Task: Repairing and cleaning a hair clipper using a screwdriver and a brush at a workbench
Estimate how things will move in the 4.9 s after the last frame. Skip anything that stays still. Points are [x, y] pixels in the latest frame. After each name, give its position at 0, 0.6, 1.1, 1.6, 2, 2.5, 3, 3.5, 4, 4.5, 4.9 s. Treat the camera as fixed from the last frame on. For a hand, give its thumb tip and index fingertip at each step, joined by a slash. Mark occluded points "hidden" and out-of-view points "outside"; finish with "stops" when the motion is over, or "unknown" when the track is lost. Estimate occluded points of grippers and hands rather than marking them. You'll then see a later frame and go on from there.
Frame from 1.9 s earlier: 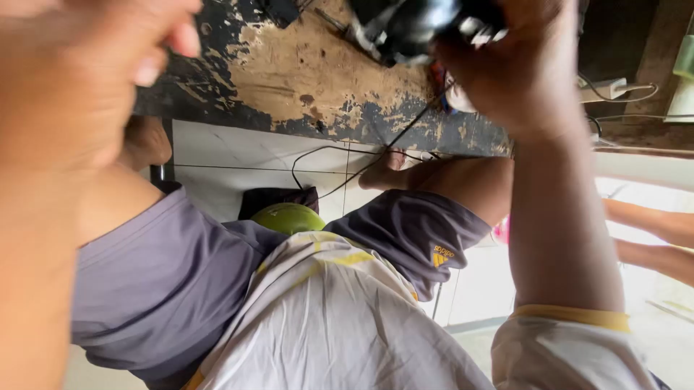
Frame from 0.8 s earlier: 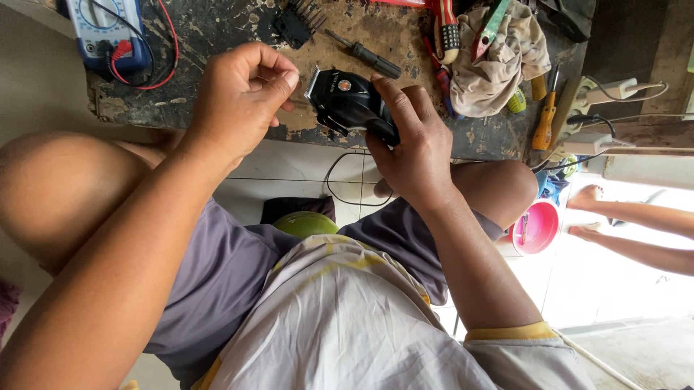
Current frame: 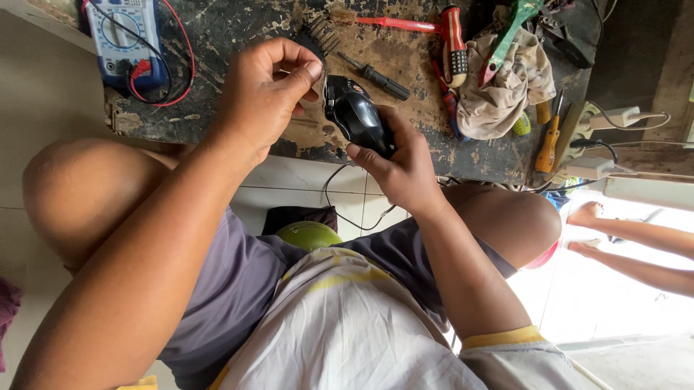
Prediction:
black hair clipper: [361, 119] [365, 117] [370, 121] [370, 120] [367, 116] [372, 114] [372, 112] [375, 111] stops
left hand: [318, 67]/[318, 69] [321, 73]/[320, 76] [318, 75]/[319, 80] [316, 74]/[316, 78] [319, 78]/[320, 83] [320, 81]/[323, 86] [321, 85]/[321, 89] [319, 81]/[320, 87] [318, 92]/[320, 98] [319, 96]/[320, 101] [313, 98]/[318, 104]
right hand: [349, 147]/[360, 115] [353, 146]/[362, 115] [362, 150]/[368, 113] [362, 145]/[377, 105] [361, 142]/[377, 106] [364, 141]/[380, 100] [364, 139]/[380, 98] [367, 138]/[381, 94] [377, 132]/[382, 91] [388, 128]/[386, 84] [376, 124]/[383, 87]

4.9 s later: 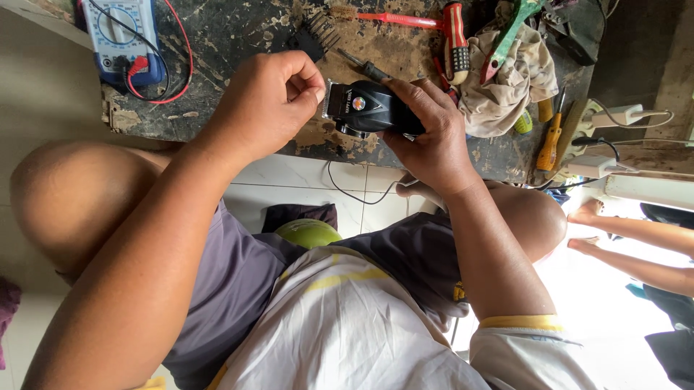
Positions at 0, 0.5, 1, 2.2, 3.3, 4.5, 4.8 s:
black hair clipper: [380, 108] [375, 112] [374, 111] [373, 102] [358, 104] [361, 115] [354, 111]
left hand: [314, 94]/[318, 100] [305, 98]/[312, 102] [309, 99]/[313, 103] [316, 74]/[317, 79] [309, 66]/[310, 73] [317, 17]/[313, 13] outside
right hand: [378, 120]/[384, 83] [386, 127]/[381, 84] [390, 128]/[384, 84] [387, 117]/[386, 72] [367, 155]/[381, 100] [359, 159]/[378, 114] [355, 155]/[373, 108]

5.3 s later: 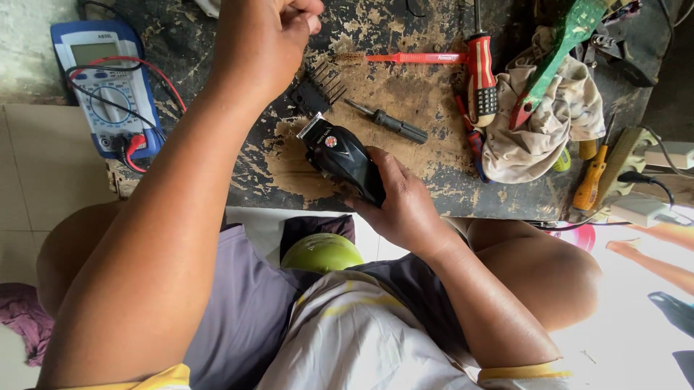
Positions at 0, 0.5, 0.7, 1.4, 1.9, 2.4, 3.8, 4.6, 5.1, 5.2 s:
black hair clipper: [347, 160] [340, 163] [340, 164] [329, 159] [279, 169] [279, 153] [314, 153] [314, 158] [309, 171] [311, 172]
green paintbrush with red tip: [558, 54] [558, 54] [558, 54] [558, 54] [558, 54] [558, 54] [658, 67] [466, 106] [419, 102] [446, 105]
black clipper comb guard: [317, 91] [317, 91] [317, 91] [317, 91] [317, 91] [318, 110] hidden hidden hidden hidden
crumpled beige rag: [540, 119] [540, 119] [540, 119] [540, 119] [540, 119] [540, 119] [544, 104] [597, 104] stops
left hand: [313, 15]/[321, 12] [326, 27]/[307, 27] [323, 26]/[307, 17] [299, 139]/[294, 124] [279, 148]/[275, 126] [283, 125]/[278, 112] [331, 129]/[328, 123] [336, 135]/[327, 125] [332, 150]/[327, 138] [332, 149]/[325, 142]
right hand: [348, 201]/[365, 154] [344, 202]/[358, 158] [343, 203]/[357, 157] [315, 208]/[343, 155] [429, 92]/[421, 87] [318, 154]/[308, 119] [629, 64]/[643, 36] [470, 82]/[493, 95] [407, 92]/[426, 106] [427, 92]/[453, 108]

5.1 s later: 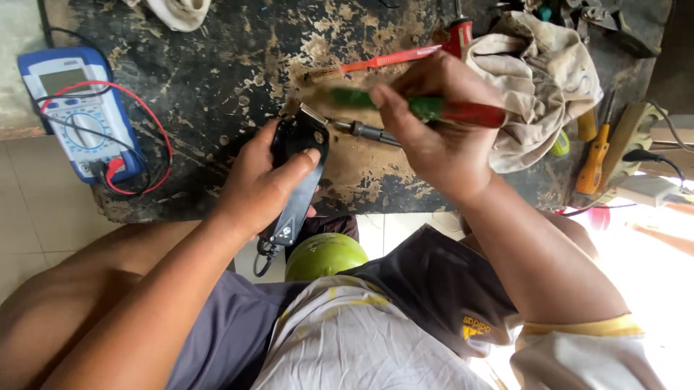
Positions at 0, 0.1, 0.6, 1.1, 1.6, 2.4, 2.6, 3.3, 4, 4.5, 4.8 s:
black hair clipper: [295, 179] [296, 179] [294, 180] [292, 190] [296, 155] [300, 161] [301, 162] [295, 163] [295, 161] [281, 177] [290, 187]
green paintbrush with red tip: [390, 103] [418, 104] [410, 86] [424, 80] [467, 60] [438, 77] [443, 88] [441, 116] [438, 106] [430, 95] [427, 66]
left hand: [315, 155]/[311, 143] [315, 155]/[309, 147] [314, 160]/[315, 152] [306, 170]/[316, 157] [319, 181]/[292, 103] [292, 189]/[294, 131] [291, 189]/[292, 133] [288, 187]/[291, 130] [294, 187]/[291, 127] [305, 167]/[291, 150] [310, 177]/[310, 167]
right hand: [379, 92]/[402, 105] [398, 92]/[429, 106] [404, 68]/[424, 88] [417, 52]/[451, 66] [470, 29]/[500, 43] [427, 47]/[454, 60] [438, 61]/[466, 62] [432, 100]/[477, 74] [427, 89]/[468, 70] [425, 90]/[472, 79] [423, 54]/[457, 50]

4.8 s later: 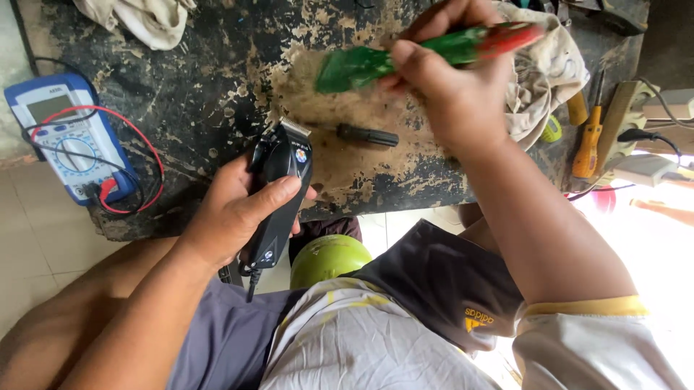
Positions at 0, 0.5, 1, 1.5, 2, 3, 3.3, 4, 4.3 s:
black hair clipper: [278, 193] [273, 198] [271, 189] [271, 187] [268, 188] [294, 176] [305, 155] [309, 132] [309, 132]
green paintbrush with red tip: [396, 61] [379, 100] [372, 124] [367, 117] [355, 145] [395, 44] [395, 55] stops
left hand: [295, 181]/[297, 171] [288, 175]/[293, 172] [284, 166]/[291, 168] [283, 167]/[289, 163] [280, 163]/[289, 165] [302, 160]/[291, 132] [310, 133]/[278, 103] [312, 122]/[280, 108] [311, 121]/[279, 108]
right hand: [395, 49]/[429, 42] [370, 91]/[402, 82] [357, 138]/[382, 130] [357, 135]/[377, 130] [352, 153]/[373, 151] [404, 107]/[392, 88] [341, 192]/[334, 141] [314, 188]/[326, 115] [312, 186]/[324, 112]

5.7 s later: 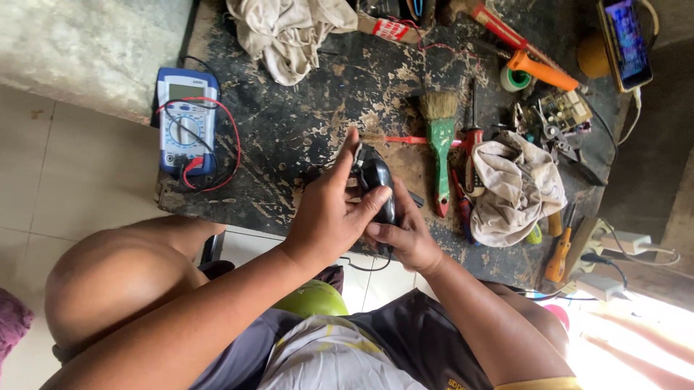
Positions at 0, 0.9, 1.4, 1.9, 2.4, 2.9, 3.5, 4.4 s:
left hand: [385, 189]/[353, 128] [382, 196]/[350, 132] [383, 197]/[351, 151] [384, 198]/[360, 169] [379, 195]/[363, 172] [366, 191]/[360, 172] [343, 180]/[349, 162] [344, 183]/[351, 166]
right hand: [369, 229]/[370, 181] [357, 235]/[360, 182] [361, 238]/[365, 187] [363, 233]/[369, 186] [352, 229]/[362, 184] [349, 233]/[365, 174] [349, 226]/[376, 170] [349, 227]/[376, 171]

